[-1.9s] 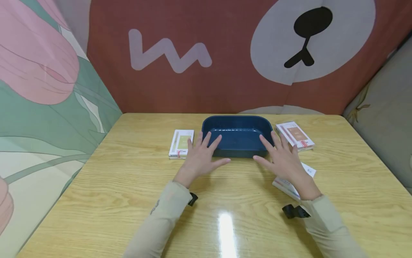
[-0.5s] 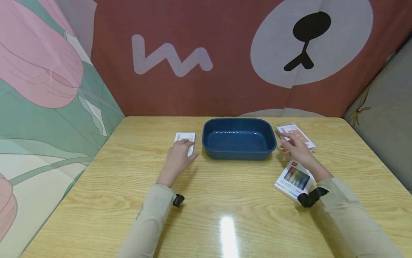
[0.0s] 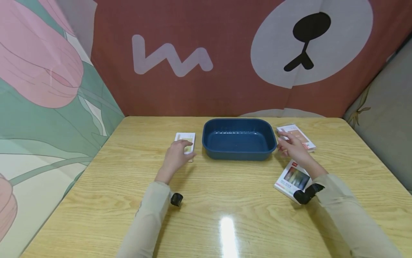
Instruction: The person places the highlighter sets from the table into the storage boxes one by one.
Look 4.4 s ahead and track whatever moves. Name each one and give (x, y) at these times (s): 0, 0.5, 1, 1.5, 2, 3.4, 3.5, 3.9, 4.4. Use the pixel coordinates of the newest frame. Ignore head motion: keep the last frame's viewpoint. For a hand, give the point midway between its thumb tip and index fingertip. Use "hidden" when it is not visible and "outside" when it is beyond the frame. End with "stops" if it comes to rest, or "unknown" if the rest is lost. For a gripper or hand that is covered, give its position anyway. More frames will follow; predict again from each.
left hand: (195, 149) (192, 150) (191, 149) (188, 150) (187, 152) (181, 143) (182, 143) (183, 144) (181, 139)

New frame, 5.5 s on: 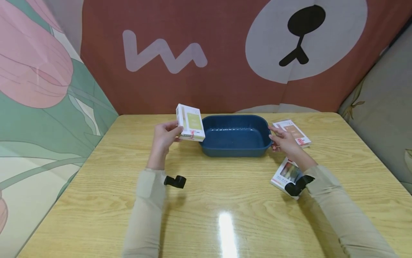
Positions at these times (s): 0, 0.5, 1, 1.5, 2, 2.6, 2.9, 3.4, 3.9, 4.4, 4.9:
white highlighter box with yellow-green label: (191, 123) (201, 125) (206, 128) (210, 130) (211, 131) (215, 133) (215, 133) (214, 134) (218, 136) stops
left hand: (183, 125) (194, 126) (201, 129) (205, 130) (210, 132) (214, 137) (213, 137) (207, 139) (208, 136) (204, 133) (204, 132)

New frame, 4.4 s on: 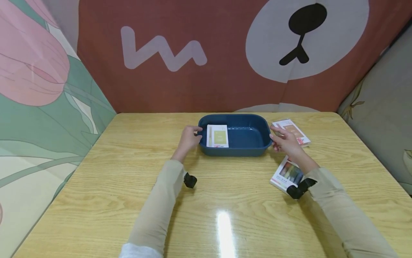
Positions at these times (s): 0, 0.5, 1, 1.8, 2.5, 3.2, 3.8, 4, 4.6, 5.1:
white highlighter box with rainbow pen window: (290, 176) (290, 176) (290, 176) (290, 176) (290, 176) (291, 177) (290, 175) (291, 174) (292, 169) (297, 170)
right hand: (272, 131) (276, 137) (282, 147) (300, 153) (305, 163) (301, 168) (303, 162) (300, 162) (303, 160) (307, 158)

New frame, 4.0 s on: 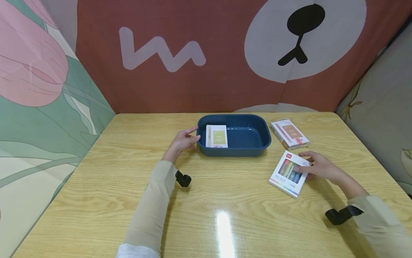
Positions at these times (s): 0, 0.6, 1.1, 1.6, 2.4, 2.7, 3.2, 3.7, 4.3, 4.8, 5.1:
white highlighter box with rainbow pen window: (290, 173) (291, 169) (296, 170) (298, 167) (296, 154) (291, 147) (283, 140) (273, 135) (264, 130) (256, 130) (254, 132)
right hand: (299, 162) (302, 160) (306, 158) (309, 153) (307, 140) (301, 135) (294, 132) (286, 127) (276, 122) (267, 121) (264, 123)

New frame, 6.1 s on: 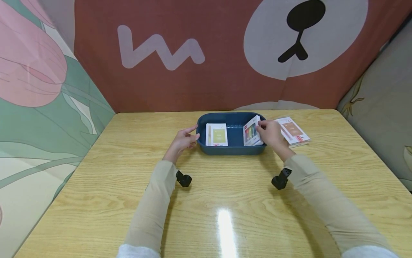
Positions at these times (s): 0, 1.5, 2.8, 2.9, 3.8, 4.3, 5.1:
white highlighter box with rainbow pen window: (253, 132) (243, 135) stops
right hand: (259, 124) (262, 128) (287, 131) (289, 131) (295, 135) (293, 137) (300, 130)

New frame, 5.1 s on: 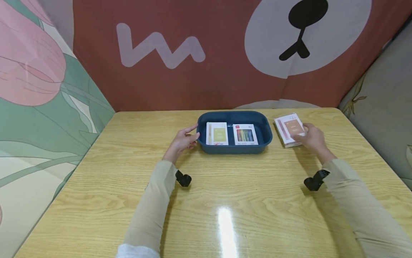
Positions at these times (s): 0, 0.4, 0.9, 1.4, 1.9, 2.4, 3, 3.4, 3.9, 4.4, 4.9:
white highlighter box with orange-brown label: (290, 130) (289, 132) (287, 134) (292, 126) (291, 116) (280, 115) (264, 117) (257, 119) (252, 125) (248, 128) (245, 129)
right hand: (301, 129) (302, 132) (301, 133) (302, 127) (305, 119) (295, 117) (279, 117) (271, 119) (264, 125) (260, 127) (257, 131)

